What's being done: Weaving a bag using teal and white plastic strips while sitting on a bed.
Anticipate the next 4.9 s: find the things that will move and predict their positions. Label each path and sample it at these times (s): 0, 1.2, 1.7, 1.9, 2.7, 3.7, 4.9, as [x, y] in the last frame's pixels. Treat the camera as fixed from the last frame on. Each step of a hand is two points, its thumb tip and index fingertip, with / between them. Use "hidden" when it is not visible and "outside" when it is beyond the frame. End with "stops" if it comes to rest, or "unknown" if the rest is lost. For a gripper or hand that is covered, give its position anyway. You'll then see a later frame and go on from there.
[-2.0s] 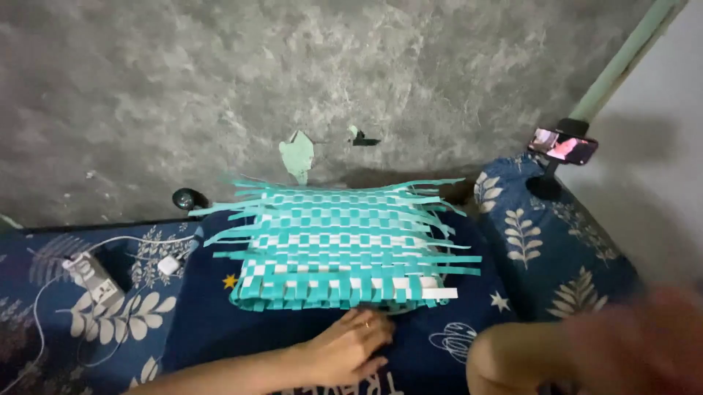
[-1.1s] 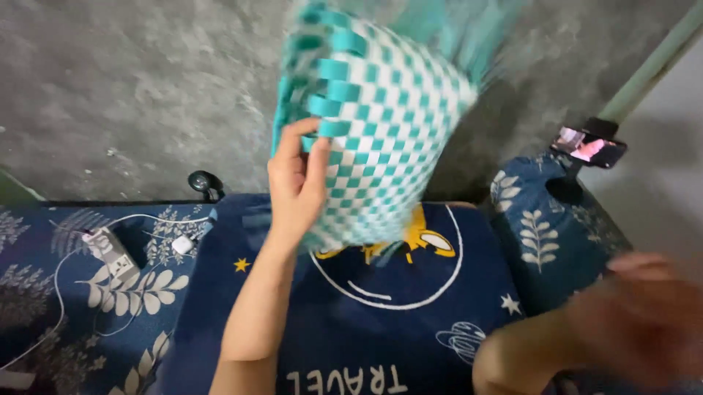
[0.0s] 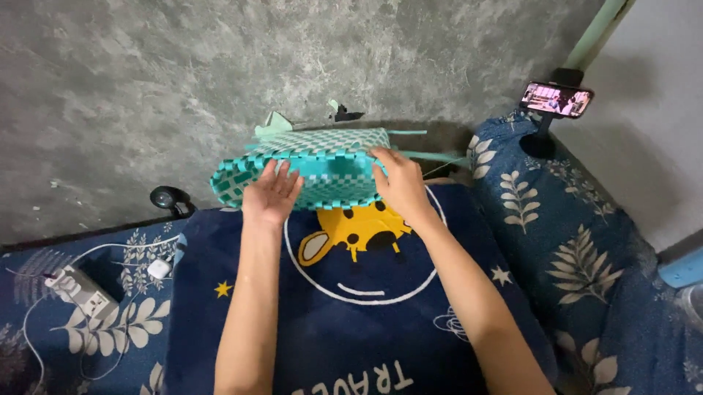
teal and white woven bag: [308, 170] [284, 205] [285, 232] [299, 237] [346, 168] [323, 217] [320, 204]
left hand: [273, 176]/[272, 163] [259, 196]/[267, 188] [257, 230]/[263, 216] [267, 247]/[271, 230] [340, 282]/[336, 240] [344, 178]/[311, 157] [328, 152]/[310, 151]
right hand: [374, 164]/[367, 150] [356, 215]/[383, 141] [373, 258]/[371, 156] [381, 248]/[390, 167] [458, 221]/[528, 132] [444, 191]/[450, 187] [411, 195]/[408, 197]

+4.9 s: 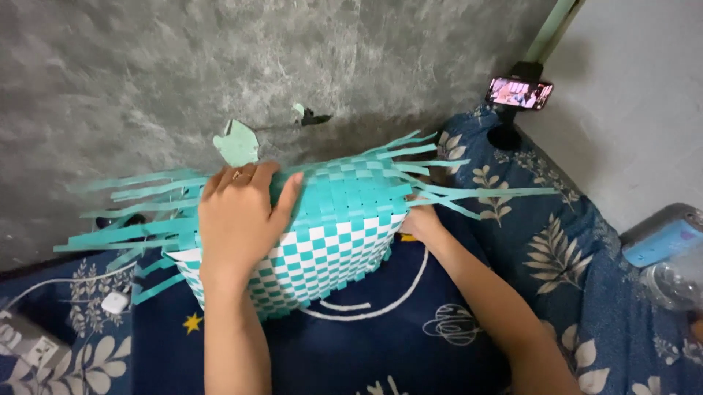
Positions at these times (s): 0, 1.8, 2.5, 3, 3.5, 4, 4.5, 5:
teal and white woven bag: [294, 233] [300, 245] [300, 252] stops
loose teal plastic strip: hidden [678, 168] [519, 266] [433, 237] [545, 292] [559, 317] [571, 312] [572, 316]
left hand: [299, 176]/[277, 174] [314, 188]/[296, 178] [367, 282]/[370, 192] [369, 271]/[369, 189] [369, 270]/[369, 189] [370, 270]/[367, 186] [369, 269]/[367, 187] [375, 257]/[373, 203]
right hand: [389, 204]/[386, 207] outside [413, 242]/[398, 227] [438, 242]/[442, 251] [421, 243]/[433, 260] [411, 260]/[441, 258] [415, 256]/[429, 253] [428, 247]/[453, 263]

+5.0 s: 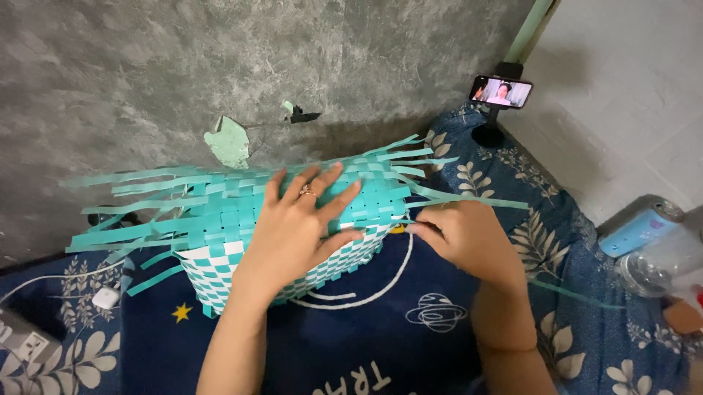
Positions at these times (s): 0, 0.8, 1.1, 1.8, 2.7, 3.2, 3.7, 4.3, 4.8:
teal and white woven bag: [292, 230] [294, 230] [293, 232] [304, 227] stops
loose teal plastic strip: [540, 285] [470, 234] [475, 224] [403, 208] [399, 211] [386, 214] [395, 213] [379, 213] [358, 224]
left hand: [360, 234]/[357, 183] [349, 251]/[338, 260] [342, 281]/[352, 209] [349, 235]/[362, 168] [354, 235]/[359, 170] [376, 235]/[365, 183] [373, 222]/[359, 208] [370, 223]/[359, 225] [346, 241]/[322, 264]
right hand: [411, 227]/[434, 242] [363, 234]/[363, 219] [380, 253]/[374, 254] [410, 211]/[416, 220] [411, 211]/[423, 228] [379, 211]/[396, 223] [395, 216]/[406, 222] [378, 209]/[397, 217] [375, 220]/[391, 215]

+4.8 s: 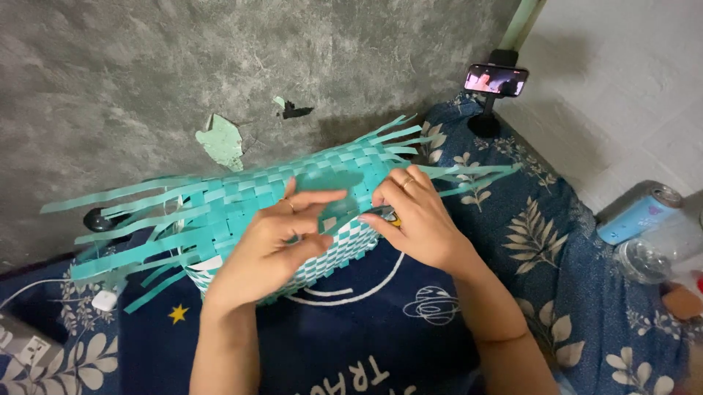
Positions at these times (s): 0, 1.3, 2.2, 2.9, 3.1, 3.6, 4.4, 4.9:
loose teal plastic strip: [346, 221] [370, 212] [358, 217] [338, 225] [341, 227] [343, 224] [328, 229] [299, 277]
left hand: [332, 239]/[309, 262] [330, 248]/[327, 175] [346, 222]/[321, 205] [319, 237]/[314, 241] [352, 244]/[319, 231] [343, 232]/[321, 229] [316, 241]/[296, 253] [289, 310]/[278, 307]
right hand: [365, 216]/[380, 211] [381, 210]/[398, 226] [365, 222]/[376, 228] [348, 232]/[366, 222] [349, 220]/[363, 219] [348, 228]/[363, 221] stops

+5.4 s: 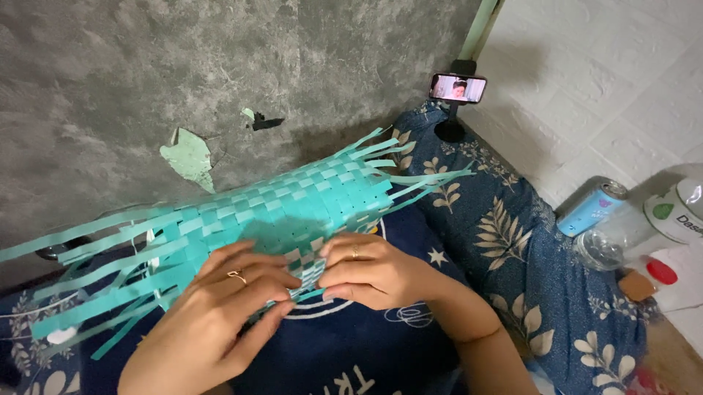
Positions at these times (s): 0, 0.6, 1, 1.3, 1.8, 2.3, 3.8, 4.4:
loose teal plastic strip: [308, 293] [312, 283] [316, 279] [316, 261] [336, 240] [308, 256] [282, 274] [264, 301]
left hand: [289, 310]/[298, 297] [293, 292]/[288, 213] [294, 273]/[285, 200] [300, 274]/[287, 202] [296, 268]/[286, 208] [299, 274]/[287, 205] [281, 288]/[252, 312] [267, 336]/[246, 345]
right hand: [325, 295]/[319, 289] [327, 275]/[328, 272] [326, 271]/[328, 270] [331, 261]/[337, 264] [347, 244]/[366, 258] [314, 246]/[323, 248] [297, 276]/[292, 234] [300, 279]/[291, 268]

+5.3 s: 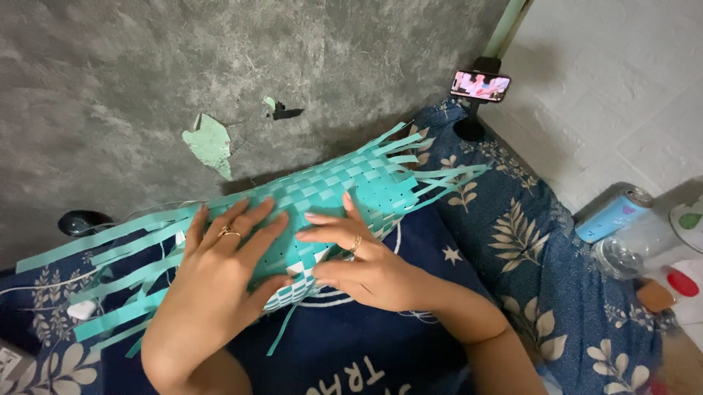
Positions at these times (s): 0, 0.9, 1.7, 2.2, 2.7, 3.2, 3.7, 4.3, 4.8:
teal and white woven bag: [297, 233] [295, 230] [329, 223] [328, 224] [329, 224] stops
loose teal plastic strip: [291, 313] [284, 304] [339, 244] [365, 224] [372, 227] [358, 237] [344, 242] [339, 247] [339, 250]
left hand: [287, 282]/[288, 217] [299, 287]/[290, 189] [341, 252]/[338, 190] [341, 254]/[331, 189] [339, 256]/[332, 191] [342, 262]/[335, 193] [345, 249]/[317, 234] [339, 252]/[316, 256] [337, 262]/[321, 256]
right hand: [320, 278]/[316, 278] [319, 275]/[313, 276] [358, 245]/[358, 246] [379, 225]/[402, 237] [372, 235]/[396, 251] [352, 254]/[361, 239] [349, 237]/[369, 245] [347, 253]/[351, 236] [346, 244]/[358, 236]

